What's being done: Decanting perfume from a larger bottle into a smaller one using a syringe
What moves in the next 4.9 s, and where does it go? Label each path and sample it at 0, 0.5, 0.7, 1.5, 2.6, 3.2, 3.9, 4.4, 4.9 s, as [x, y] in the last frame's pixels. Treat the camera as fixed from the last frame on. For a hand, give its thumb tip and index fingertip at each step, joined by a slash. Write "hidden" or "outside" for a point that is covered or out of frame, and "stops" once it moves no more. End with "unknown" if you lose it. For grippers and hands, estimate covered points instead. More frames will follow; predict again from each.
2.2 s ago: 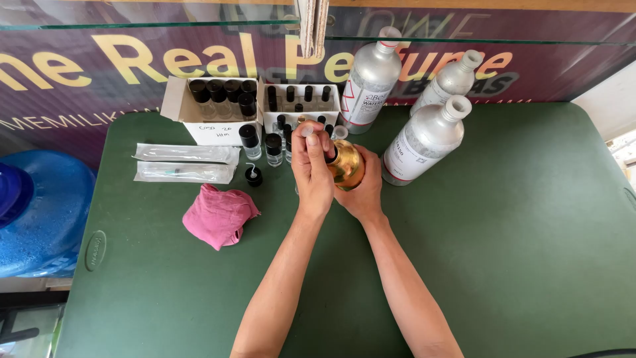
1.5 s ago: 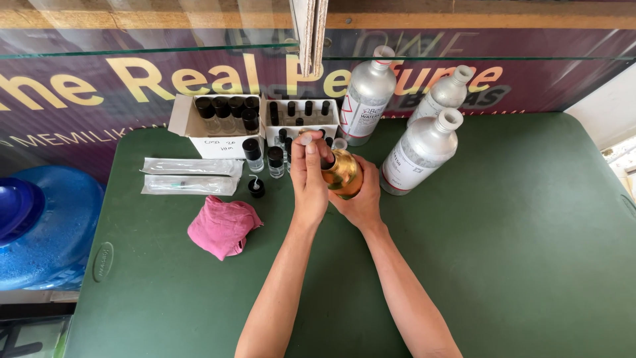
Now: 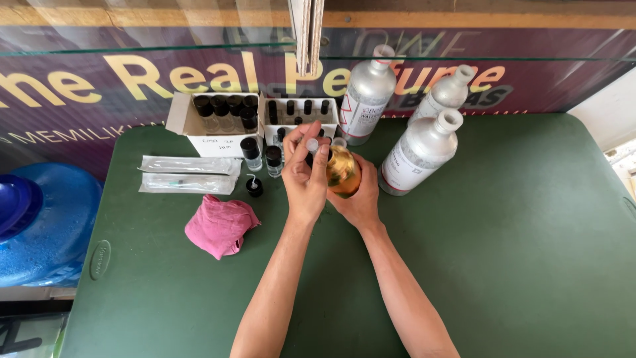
left hand: [326, 146]/[317, 123] [328, 149]/[325, 127] [320, 150]/[326, 126] [303, 150]/[307, 124] [299, 148]/[307, 125] [299, 148]/[306, 124] [304, 140]/[305, 129] [310, 145]/[317, 139] [301, 151]/[316, 140]

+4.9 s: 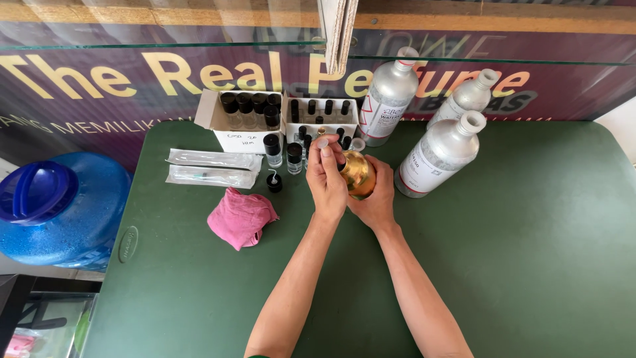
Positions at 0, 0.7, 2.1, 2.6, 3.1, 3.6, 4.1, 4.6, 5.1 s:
left hand: [324, 148]/[338, 138] [322, 147]/[331, 129] [323, 150]/[335, 136] [318, 150]/[331, 140] [323, 148]/[334, 139] [330, 148]/[337, 135] [323, 147]/[335, 139] [324, 139]/[330, 129] [317, 138]/[328, 129]

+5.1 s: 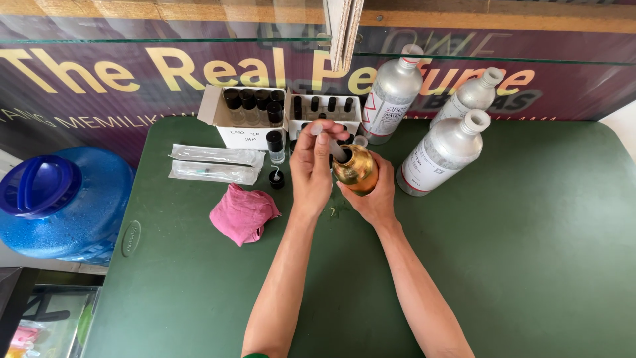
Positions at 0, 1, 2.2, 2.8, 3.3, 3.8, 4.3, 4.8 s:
left hand: [323, 135]/[334, 125] [332, 138]/[348, 123] [334, 137]/[341, 127] [327, 145]/[341, 132] [335, 136]/[343, 123] [334, 135]/[339, 121] [328, 147]/[342, 136] [328, 147]/[341, 134]

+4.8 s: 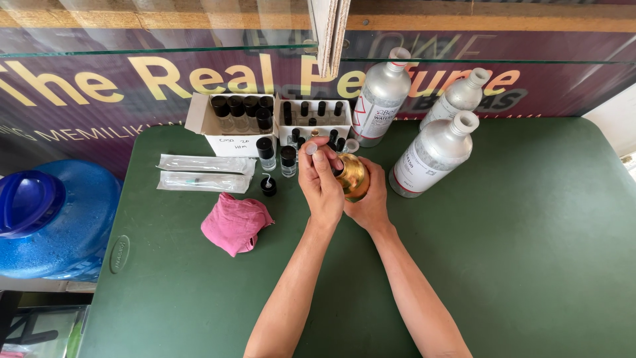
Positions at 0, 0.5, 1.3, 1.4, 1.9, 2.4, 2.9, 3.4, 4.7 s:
left hand: [315, 153]/[328, 140] [306, 139]/[314, 121] [316, 145]/[327, 126] [315, 146]/[325, 127] [313, 147]/[324, 131] [314, 153]/[326, 139] [308, 148]/[315, 129] [313, 146]/[318, 136] [301, 140]/[317, 127]

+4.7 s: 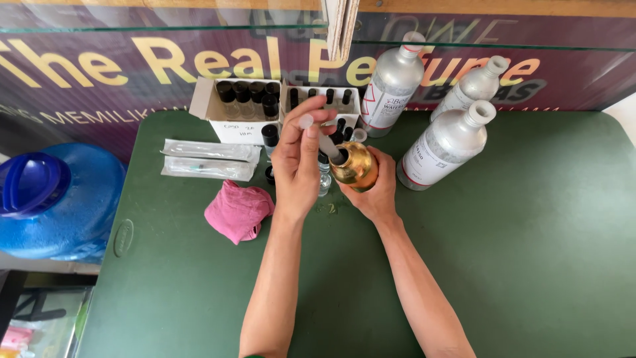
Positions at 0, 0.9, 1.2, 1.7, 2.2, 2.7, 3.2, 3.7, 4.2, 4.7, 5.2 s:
left hand: [309, 126]/[326, 111] [326, 138]/[340, 132] [322, 136]/[332, 125] [319, 126]/[337, 124] [323, 137]/[339, 121] [318, 136]/[331, 120] [290, 131]/[302, 105] [321, 135]/[331, 120] [321, 137]/[326, 118] [300, 128]/[310, 103] [322, 127]/[332, 116]

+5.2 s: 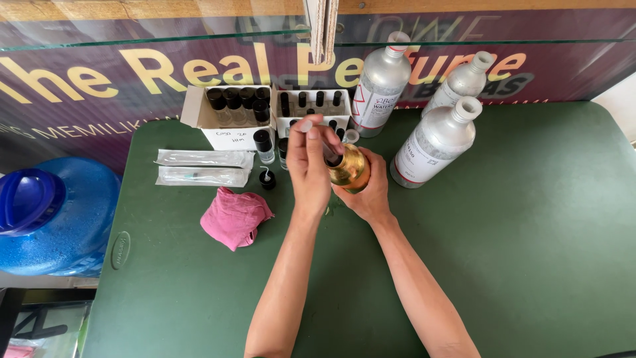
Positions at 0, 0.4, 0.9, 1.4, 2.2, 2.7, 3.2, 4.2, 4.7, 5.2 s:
clear plastic syringe: [320, 143] [318, 147] [310, 144] [317, 147] [296, 151] [317, 149] [318, 150] [319, 153] [309, 148] [321, 153]
left hand: [310, 131]/[320, 120] [306, 139]/[318, 123] [288, 132]/[298, 106] [307, 138]/[318, 125] [270, 138]/[277, 109] [308, 143]/[317, 126] [308, 140]/[313, 117] [309, 142]/[317, 119] [290, 134]/[303, 115] [312, 144]/[321, 126]

